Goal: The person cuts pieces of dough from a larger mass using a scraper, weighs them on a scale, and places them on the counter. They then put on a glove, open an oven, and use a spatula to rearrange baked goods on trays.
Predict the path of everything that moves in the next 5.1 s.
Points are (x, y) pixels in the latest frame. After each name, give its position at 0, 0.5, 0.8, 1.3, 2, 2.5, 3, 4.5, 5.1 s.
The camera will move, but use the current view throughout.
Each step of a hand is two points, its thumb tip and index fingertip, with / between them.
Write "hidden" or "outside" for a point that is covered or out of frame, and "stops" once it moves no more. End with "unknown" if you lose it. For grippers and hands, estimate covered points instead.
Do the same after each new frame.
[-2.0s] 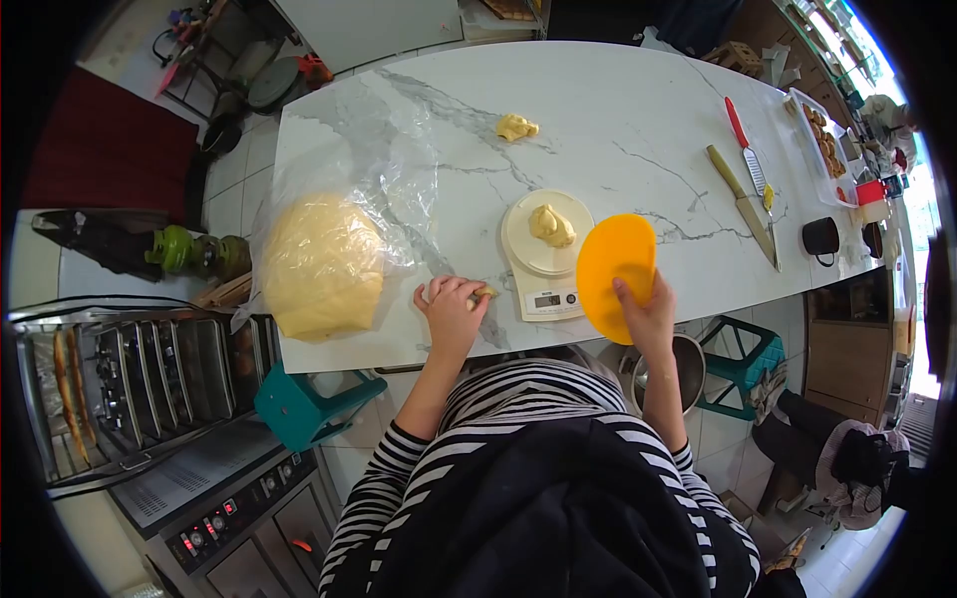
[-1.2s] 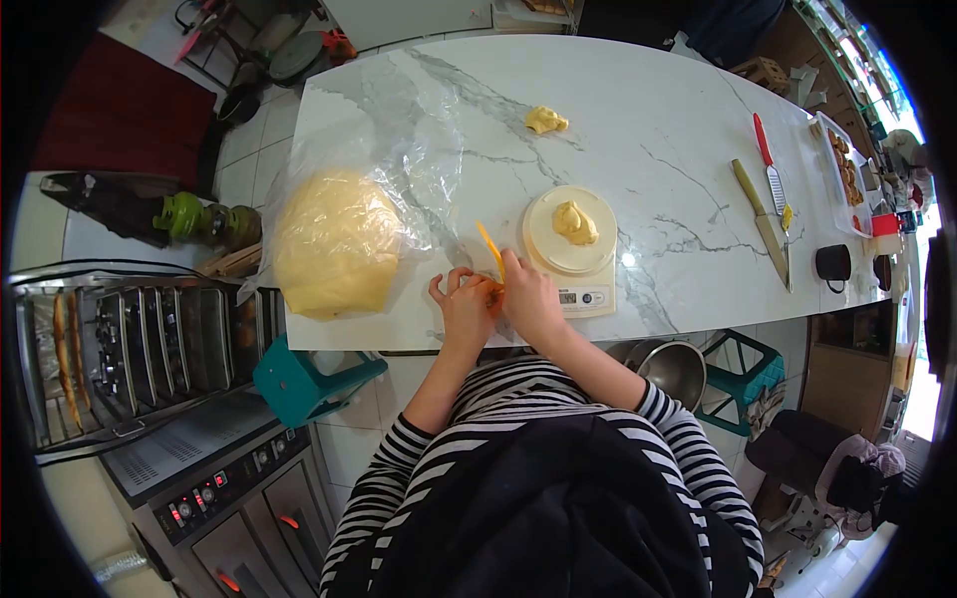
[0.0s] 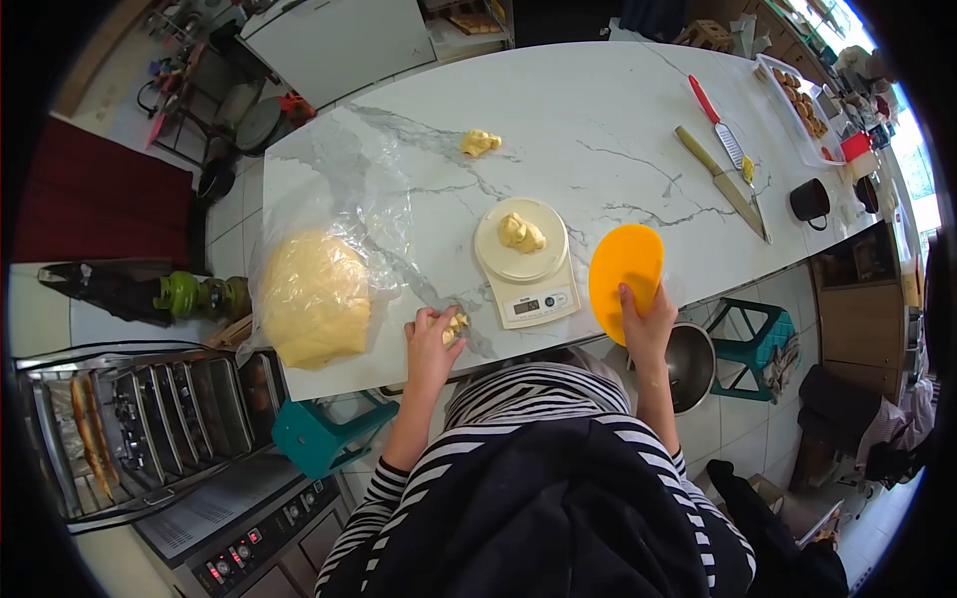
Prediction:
orange dough scraper: (625, 280) (607, 272) (633, 268) (649, 274) (669, 282) (650, 277) (439, 302) (622, 264) (645, 267)
lumpy dough portion: (522, 233) (522, 233) (522, 233) (522, 233) (439, 155) (430, 155) stops
rounded dough portion: (455, 326) (462, 315) (461, 310) (462, 309) (449, 317) (449, 317) (446, 325) (520, 237) (520, 237)
left hand: (455, 339)/(454, 307) (470, 331)/(466, 304) (469, 312)/(463, 295) (474, 307)/(464, 284) (439, 144)/(435, 134) (456, 289)/(434, 239) (452, 325)/(440, 314) (447, 325)/(446, 315) (463, 316)/(460, 294)
right hand: (626, 282)/(637, 270) (608, 275)/(620, 258) (633, 270)/(645, 258) unknown

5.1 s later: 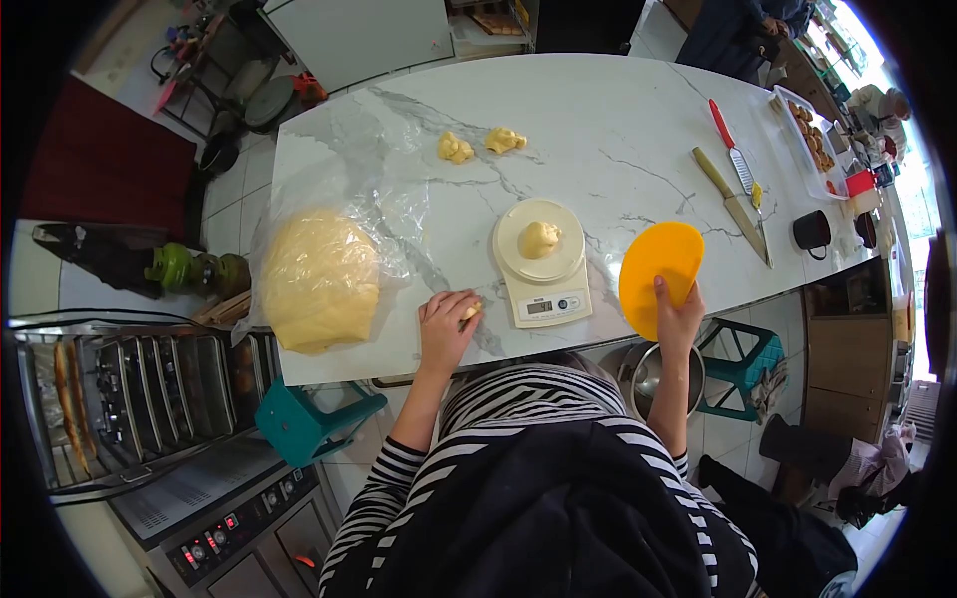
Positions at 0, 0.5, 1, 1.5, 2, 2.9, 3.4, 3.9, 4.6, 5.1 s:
orange dough scraper: (659, 278) (663, 281) (477, 283) (522, 318) (659, 284) (437, 298) (518, 310) (567, 291) (629, 273) (595, 269)
small dough scrap: (471, 311) (471, 306) (464, 309) (464, 312) (457, 313) (444, 328) (455, 319) stops
left hand: (475, 311)/(475, 289) (474, 310)/(472, 295) (469, 309)/(466, 296) (471, 311)/(463, 295) (539, 251)/(532, 223) (454, 329)/(446, 316) (446, 325)/(438, 316) (444, 328)/(441, 322) (403, 443)/(397, 445) (384, 414)/(380, 402)
right hand: (662, 274)/(668, 270) (665, 278)/(674, 273) (488, 296)/(493, 278) (531, 322)/(532, 305) (662, 284)/(672, 276) (459, 315)/(452, 295) (525, 317)/(531, 288) (573, 296)/(578, 277) (631, 270)/(639, 263) (600, 271)/(607, 258)

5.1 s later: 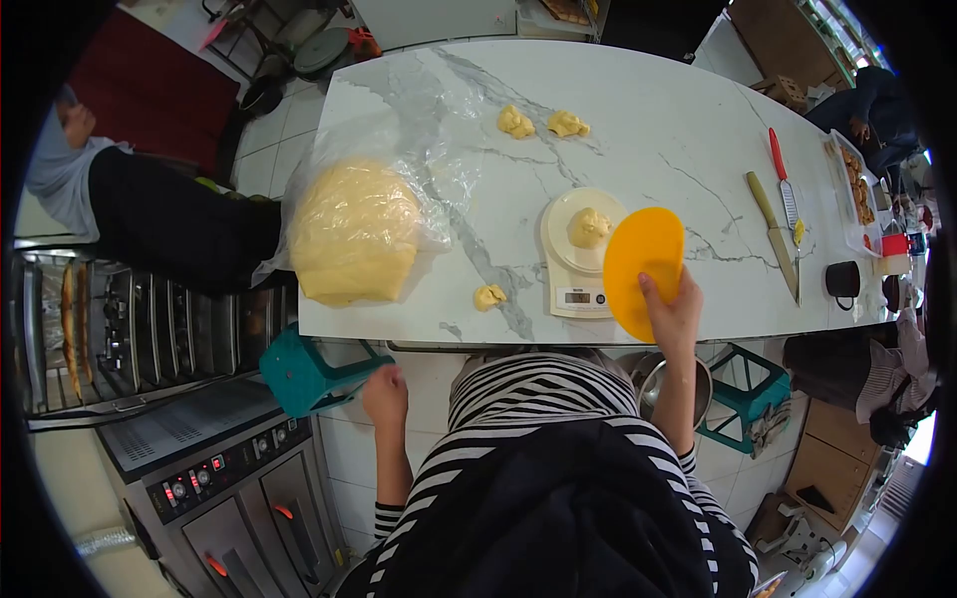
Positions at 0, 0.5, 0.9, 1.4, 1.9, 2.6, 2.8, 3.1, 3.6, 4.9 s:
orange dough scraper: (643, 271) (515, 281) (497, 287) (678, 291) (708, 312) (694, 296) (698, 302) (695, 301) (699, 304) (742, 323)
left hand: (398, 378)/(396, 366) (491, 302)/(491, 290) (486, 312)/(482, 291) (590, 233)/(588, 215) (472, 289)/(467, 268) (487, 307)/(489, 301) (484, 306)/(483, 302) (478, 295)/(476, 292) (482, 268)/(478, 257) (502, 264)/(489, 228)
right hand: (648, 274)/(657, 262) (522, 290)/(530, 275) (512, 304)/(512, 279) (680, 294)/(691, 285) (710, 310)/(718, 305) (697, 295)/(705, 289) (700, 299)/(709, 294) (697, 298)/(707, 293) (701, 302)/(709, 298) (746, 322)/(751, 319)

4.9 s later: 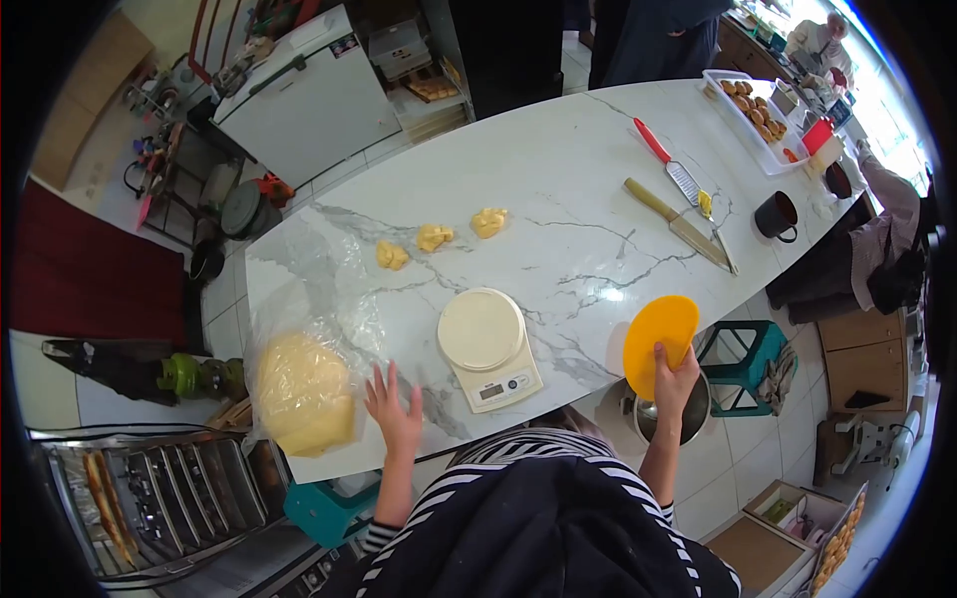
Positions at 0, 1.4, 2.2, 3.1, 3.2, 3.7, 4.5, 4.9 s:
orange dough scraper: (659, 342) (615, 316) (330, 428) (310, 484) (298, 486) (428, 297) hidden hidden
long dough strip: hidden hidden (336, 438) (401, 452) (408, 446) (406, 399) hidden hidden
left hand: (418, 387)/(396, 361) (335, 410)/(304, 404) (334, 445)/(329, 440) (379, 438)/(381, 434) (395, 437)/(396, 432) (426, 398)/(406, 378) outside unknown
right hand: (662, 340)/(669, 333) (590, 328)/(599, 318) (329, 430)/(316, 431) (312, 480)/(305, 482) (302, 476)/(291, 479) (406, 321)/(402, 280) (226, 582)/(207, 578) unknown

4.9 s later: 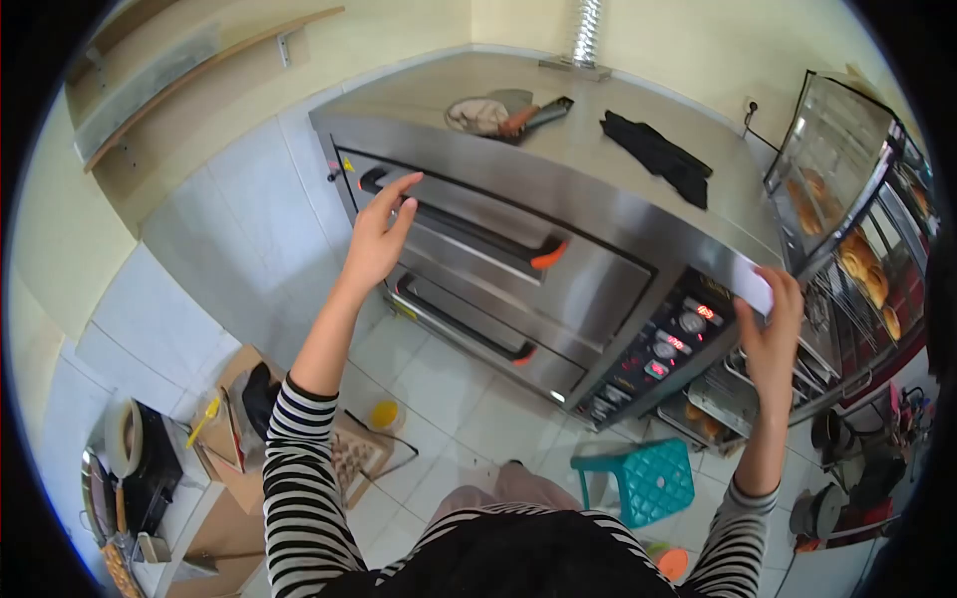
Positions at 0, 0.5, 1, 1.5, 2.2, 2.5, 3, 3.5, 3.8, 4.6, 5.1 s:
metal spatula with wooden handle: (517, 114) (532, 120) (491, 80) (391, 324) (501, 420) (588, 433) (591, 440) (448, 235) (442, 218) (373, 295) (347, 265)
upper steel oven door: (486, 247) (486, 247) (486, 247) (486, 247) (486, 247) (487, 243) (461, 306) (438, 300) (503, 322) stops
baking tray of pastries: hidden hidden hidden hidden hidden hidden (433, 201) (433, 201) (431, 204) (401, 243) (394, 247)
left hand: (413, 199)/(416, 175) (496, 122)/(489, 120) (484, 138)/(486, 124) (461, 351)/(477, 355) (496, 333)/(506, 332) (488, 220)/(492, 218) (461, 332)/(466, 331) (435, 331)/(442, 329) (372, 340)/(371, 334) (337, 306)/(346, 306) (298, 299)/(310, 299)
right hand: (743, 298)/(760, 265) (523, 118)/(539, 127) (477, 117)/(502, 120) (426, 382)/(429, 373) (462, 438)/(478, 442) (510, 461)/(524, 467) (560, 493)/(572, 485) (451, 255)/(460, 241) (445, 235)/(452, 231) (389, 323)/(396, 310) (360, 268)/(363, 282)

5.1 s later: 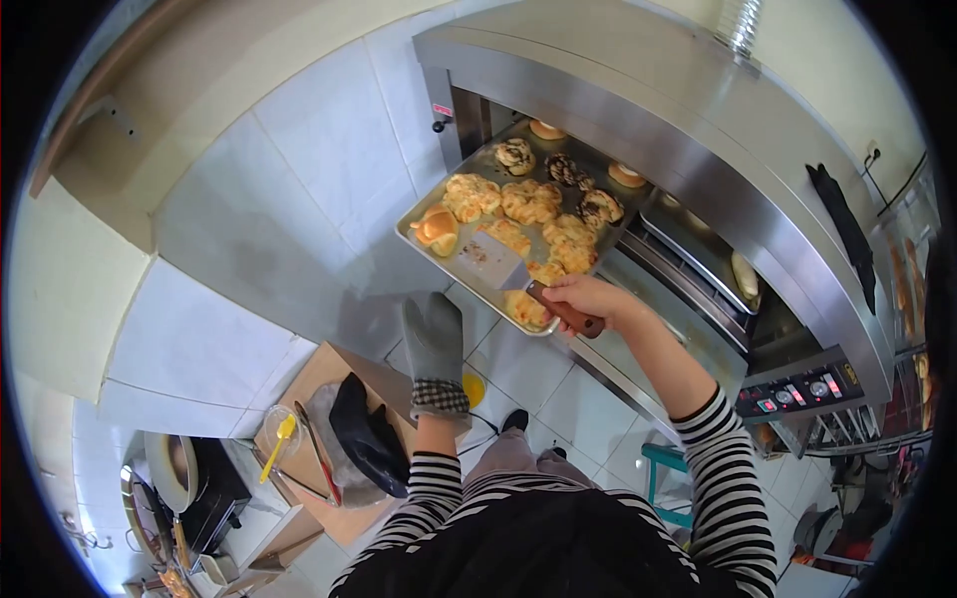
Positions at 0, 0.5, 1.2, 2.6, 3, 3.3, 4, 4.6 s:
metal spatula with wooden handle: (519, 278) (482, 255) (475, 258) (457, 252) (454, 248) (461, 246) (731, 68) hidden
golden baked bun: (437, 230) (437, 230) (437, 230) (427, 223) (421, 220) (427, 215) outside hidden
left hand: (421, 302)/(439, 302) (400, 304)/(417, 292) (390, 228)/(379, 211) (383, 198)/(388, 187) (395, 218)/(385, 198) (386, 228)/(373, 205) (364, 273)/(366, 253) (366, 328)/(361, 302)
right hand: (543, 288)/(540, 302) (502, 248)/(508, 266) (494, 263)/(509, 284) (467, 272)/(474, 282) (470, 276)/(477, 281) (478, 270)/(482, 273) (840, 165)/(795, 112) unknown

